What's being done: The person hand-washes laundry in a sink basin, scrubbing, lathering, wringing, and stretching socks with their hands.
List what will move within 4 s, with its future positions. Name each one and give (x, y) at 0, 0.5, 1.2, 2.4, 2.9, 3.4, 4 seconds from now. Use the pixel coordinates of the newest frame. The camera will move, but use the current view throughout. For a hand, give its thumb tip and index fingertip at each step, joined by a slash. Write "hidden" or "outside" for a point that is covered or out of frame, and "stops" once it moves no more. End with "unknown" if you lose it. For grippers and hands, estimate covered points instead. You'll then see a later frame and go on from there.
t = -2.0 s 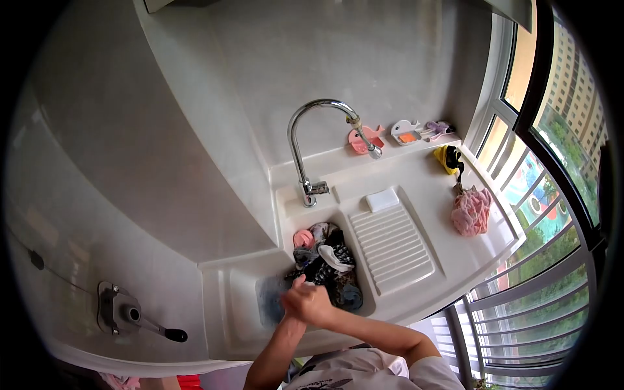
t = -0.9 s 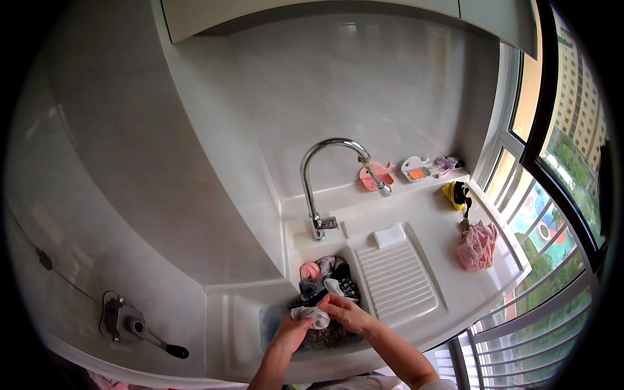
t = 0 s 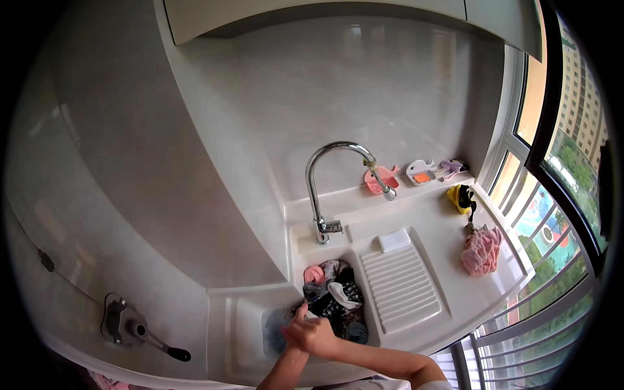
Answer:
white sock: (310, 316) (313, 329) hidden (298, 325) (293, 323) (298, 329) (303, 335)
left hand: (307, 313)/(317, 307) (301, 310)/(314, 307) (298, 314)/(310, 317) (285, 325)/(294, 316) (281, 322)/(290, 317) (291, 325)/(304, 321) (287, 331)/(294, 336)
right hand: (289, 326)/(299, 330) (301, 306)/(310, 311) (296, 320)/(302, 322) (318, 299)/(322, 294) (284, 332)/(292, 328) (288, 338)/(296, 336) (284, 352)/(289, 350)

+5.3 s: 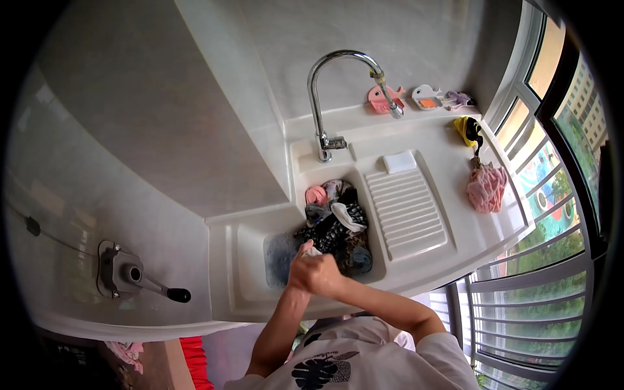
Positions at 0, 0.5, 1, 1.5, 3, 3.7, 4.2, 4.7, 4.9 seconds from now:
white sock: (314, 253) (314, 253) (314, 254) (314, 255) (322, 240) (345, 233) (352, 234) (358, 234) (361, 234)
left hand: (303, 244)/(308, 254) (308, 251)/(317, 245) (307, 249)/(320, 247) (305, 250)/(314, 256) (313, 249)/(320, 234) (328, 224)/(344, 230) (340, 231)/(351, 232) (349, 228)/(355, 236) (351, 225)/(356, 235)
right hand: (298, 267)/(306, 267) (300, 261)/(308, 259) (302, 262)/(312, 262) (297, 271)/(304, 268) (348, 230)/(343, 238) (325, 251)/(336, 249) (345, 243)/(353, 243) (354, 247)/(359, 246) (352, 250)/(358, 248)

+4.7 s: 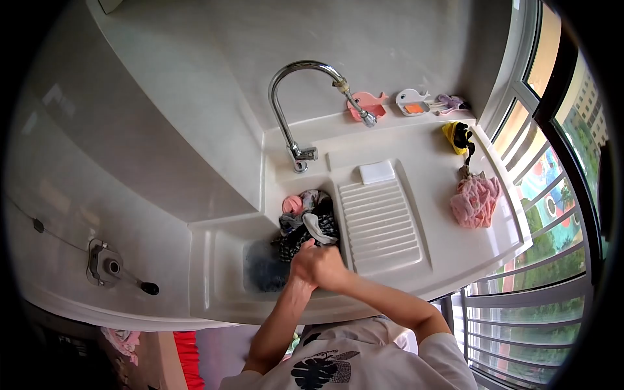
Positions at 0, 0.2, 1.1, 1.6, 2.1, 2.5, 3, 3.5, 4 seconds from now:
white sock: (308, 249) (311, 249) (316, 262) (302, 261) (315, 247) (298, 254) (302, 250) (296, 273) (315, 252)
left hand: (305, 241)/(310, 250) (306, 239)/(310, 248) (306, 243)/(315, 244) (300, 242)/(302, 258) (290, 243)/(295, 240) (306, 239)/(319, 241) (301, 240)/(314, 238) (291, 249)/(312, 238) (288, 245)/(294, 241)
right hand: (301, 261)/(307, 261) (298, 264)/(303, 263) (301, 250)/(308, 252) (295, 274)/(300, 274) (345, 235)/(343, 238) (299, 254)/(305, 246) (292, 250)/(307, 254) (287, 263)/(300, 262) (337, 243)/(333, 247)

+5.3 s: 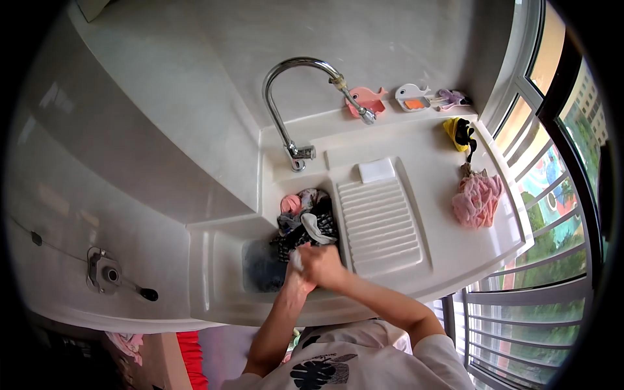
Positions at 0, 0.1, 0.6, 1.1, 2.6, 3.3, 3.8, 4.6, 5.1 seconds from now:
white sock: (296, 259) (315, 260) (328, 252) (299, 252) (277, 261) (284, 255) (273, 253) (278, 252) (277, 247)
left hand: (303, 244)/(315, 245) (308, 242)/(319, 244) (312, 240)/(323, 239) (286, 239)/(295, 244) (278, 241)/(289, 245) (260, 243)/(272, 245) (261, 243)/(275, 246) (266, 243)/(275, 242) (266, 235)/(273, 238)
right hand: (301, 263)/(307, 259) (308, 248)/(317, 246) (347, 236)/(344, 227) (303, 254)/(306, 239) (263, 260)/(272, 262) (308, 244)/(308, 242) (283, 257)/(289, 252) (330, 247)/(338, 225) (285, 246)/(291, 242)

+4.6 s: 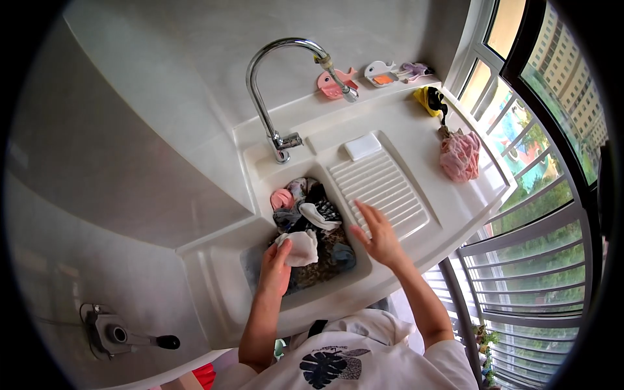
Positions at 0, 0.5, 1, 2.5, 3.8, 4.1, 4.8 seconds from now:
white sock: (299, 248) (297, 243) (294, 247) (270, 271) (267, 261) (268, 267) (258, 261)
left hand: (284, 241)/(292, 238) (280, 234)/(287, 234) (287, 236)/(293, 246) (262, 257)/(264, 259) (264, 260)/(266, 263) (261, 264)/(264, 265) (258, 260)/(263, 263)
right hand: (355, 227)/(357, 201) (308, 238)/(312, 233) (281, 261)/(287, 260) (272, 268)/(272, 264) (253, 269)/(259, 270) (270, 263)/(272, 255) (244, 268)/(249, 264)

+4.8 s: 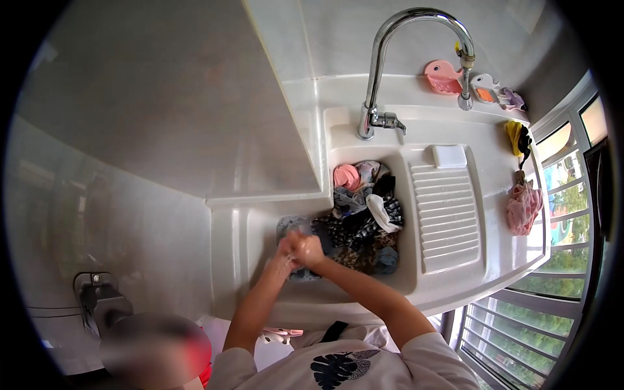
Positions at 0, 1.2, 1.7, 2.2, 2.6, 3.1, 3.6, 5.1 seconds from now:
white sock: (298, 237) (291, 250) (304, 256) (308, 249) (303, 240) (306, 238) (311, 250) (506, 228)
white sock: (380, 214) (380, 214) (380, 214) (380, 214) (380, 214) (380, 214) (380, 214) (385, 225)
left hand: (297, 233)/(301, 239) (293, 229)/(300, 231) (300, 226)/(308, 234) (299, 244)/(297, 241) (299, 231)/(302, 236) (298, 225)/(305, 235) (305, 247)/(301, 247) (381, 218)/(375, 221)
right hand: (283, 245)/(291, 241) (283, 249)/(289, 243) (298, 237)/(303, 236) (316, 244)/(321, 242) (303, 245)/(306, 237) (292, 250)/(299, 247) (321, 251)/(322, 244) (501, 227)/(515, 217)

